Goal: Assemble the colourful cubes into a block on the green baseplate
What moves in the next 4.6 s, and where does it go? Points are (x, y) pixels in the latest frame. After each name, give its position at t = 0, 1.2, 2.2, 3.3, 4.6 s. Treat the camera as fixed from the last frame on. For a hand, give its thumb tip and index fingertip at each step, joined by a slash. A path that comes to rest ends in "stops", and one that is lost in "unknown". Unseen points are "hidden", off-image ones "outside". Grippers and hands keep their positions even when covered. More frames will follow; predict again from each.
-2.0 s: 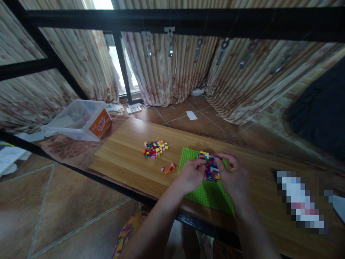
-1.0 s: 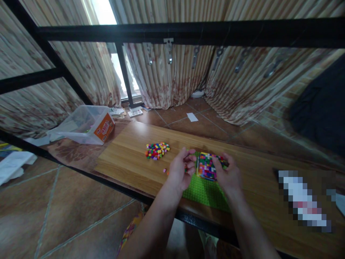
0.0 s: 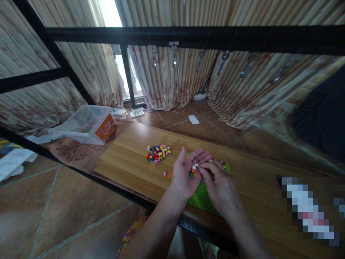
small white brick: (194, 168) hidden hidden (206, 168) hidden
left hand: (183, 147)/(202, 151) (204, 169)/(212, 169) (206, 172)/(214, 176) (189, 149)/(210, 155) (205, 162)/(206, 168)
right hand: (201, 168)/(198, 170) (210, 166)/(209, 158) (212, 164)/(211, 157) (208, 170)/(204, 168) (208, 163)/(206, 163)

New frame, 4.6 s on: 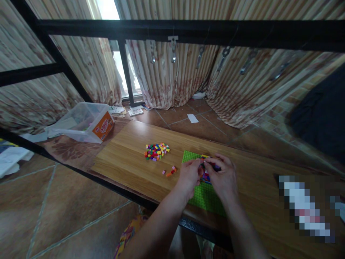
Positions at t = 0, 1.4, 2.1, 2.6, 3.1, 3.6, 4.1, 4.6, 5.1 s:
small orange brick: hidden hidden hidden hidden hidden hidden (191, 168) (205, 158) hidden
left hand: (204, 160)/(205, 166) (185, 145)/(201, 153) (197, 161)/(202, 162) (200, 166)/(210, 163) (201, 167)/(210, 167) (201, 167)/(209, 167) (177, 145)/(194, 148) (184, 148)/(197, 152) (201, 165)/(207, 165)
right hand: (207, 161)/(205, 161) (202, 166)/(195, 163) (208, 163)/(206, 162) (205, 163)/(201, 161) (205, 159)/(206, 157) (205, 159)/(205, 156) (203, 163)/(197, 160) (206, 163)/(202, 161) (207, 164)/(201, 161)

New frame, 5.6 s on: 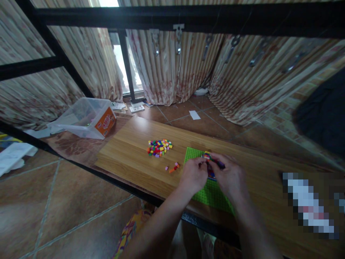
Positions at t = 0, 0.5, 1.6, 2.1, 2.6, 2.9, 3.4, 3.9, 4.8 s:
left hand: (205, 164)/(215, 165) (205, 163)/(215, 166) (177, 138)/(200, 142) (209, 153)/(208, 163) (206, 153)/(205, 162) (199, 158)/(202, 160) (199, 166)/(209, 162) (203, 169)/(211, 164) (201, 168)/(211, 165)
right hand: (212, 160)/(208, 155) (211, 156)/(213, 153) (194, 166)/(189, 162) (209, 161)/(205, 158) (208, 161)/(206, 159) (212, 161)/(207, 158) (208, 161)/(202, 157) (211, 159)/(210, 155) (207, 156)/(207, 153)

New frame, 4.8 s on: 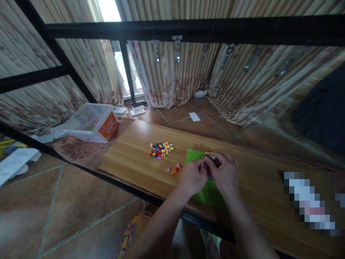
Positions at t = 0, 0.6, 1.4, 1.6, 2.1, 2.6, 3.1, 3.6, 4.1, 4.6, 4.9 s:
left hand: (203, 169)/(212, 166) (202, 164)/(206, 164) (207, 163)/(210, 161) (213, 160)/(211, 159) (198, 161)/(204, 160) (202, 165)/(209, 164) (203, 168)/(209, 168) (174, 170)/(172, 165) (171, 166)/(174, 162) (152, 157)/(154, 153) (154, 159)/(156, 155)
right hand: (208, 157)/(208, 154) (233, 154)/(229, 153) (226, 157)/(222, 155) (216, 161)/(211, 158) (214, 162)/(209, 160) (210, 161)/(207, 161) (210, 162)/(207, 162) (188, 169)/(180, 166) (178, 165)/(172, 162) (163, 156)/(160, 152) (170, 158)/(166, 154)

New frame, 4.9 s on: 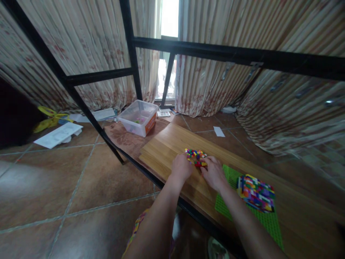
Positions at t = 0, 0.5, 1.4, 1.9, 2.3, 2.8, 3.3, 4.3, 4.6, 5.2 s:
small yellow brick: hidden hidden (204, 202) (222, 198) (262, 190) hidden hidden hidden hidden hidden
handful of colourful bricks: hidden hidden (196, 154) (211, 161) (234, 178) (248, 184) (249, 186) (259, 184) (259, 187) (237, 176)
left hand: (189, 163)/(189, 160) (198, 156)/(199, 156) (203, 155)/(203, 158) (218, 163)/(218, 167) (238, 175)/(233, 178) (255, 181)/(243, 181) (257, 182)/(246, 184) (274, 193)/(262, 188) (277, 200)/(268, 193) (246, 181)/(241, 179)
right hand: (202, 166)/(198, 161) (201, 161)/(199, 157) (204, 203)/(201, 197) (219, 200)/(219, 201) (265, 192)/(257, 189) (255, 184)/(247, 184) (252, 184)/(243, 183) (269, 192)/(257, 189) (271, 195)/(259, 194) (266, 191)/(261, 189)

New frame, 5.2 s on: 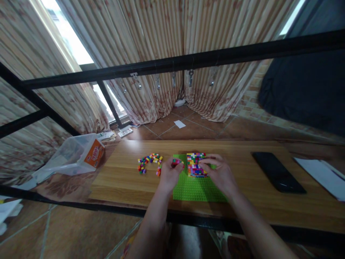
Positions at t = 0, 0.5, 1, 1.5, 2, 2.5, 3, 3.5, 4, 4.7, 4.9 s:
handful of colourful bricks: (177, 163) (177, 164) (180, 164) (187, 163) (190, 164) (179, 163) (180, 163) (185, 163) hidden hidden hidden
small magenta brick: hidden hidden hidden hidden hidden hidden hidden hidden (196, 165) (203, 161) (200, 163)
left hand: (184, 164)/(182, 164) (184, 165)/(183, 167) (187, 167)/(185, 163) (194, 165)/(193, 162) (197, 166)/(198, 165) (186, 163)/(186, 161) (186, 164)/(187, 162) (192, 165)/(191, 161) (198, 165)/(196, 164) (193, 163)/(193, 165) (187, 162)/(186, 166)
right hand: (201, 163)/(200, 162) (195, 162)/(196, 161) (195, 162)/(196, 162) (196, 163)/(193, 165) (199, 163)/(196, 168) (201, 161)/(199, 163) (198, 161)/(200, 162) (200, 159)/(200, 160) (197, 165)/(196, 166) (202, 162)/(202, 163) (201, 162)/(201, 162)

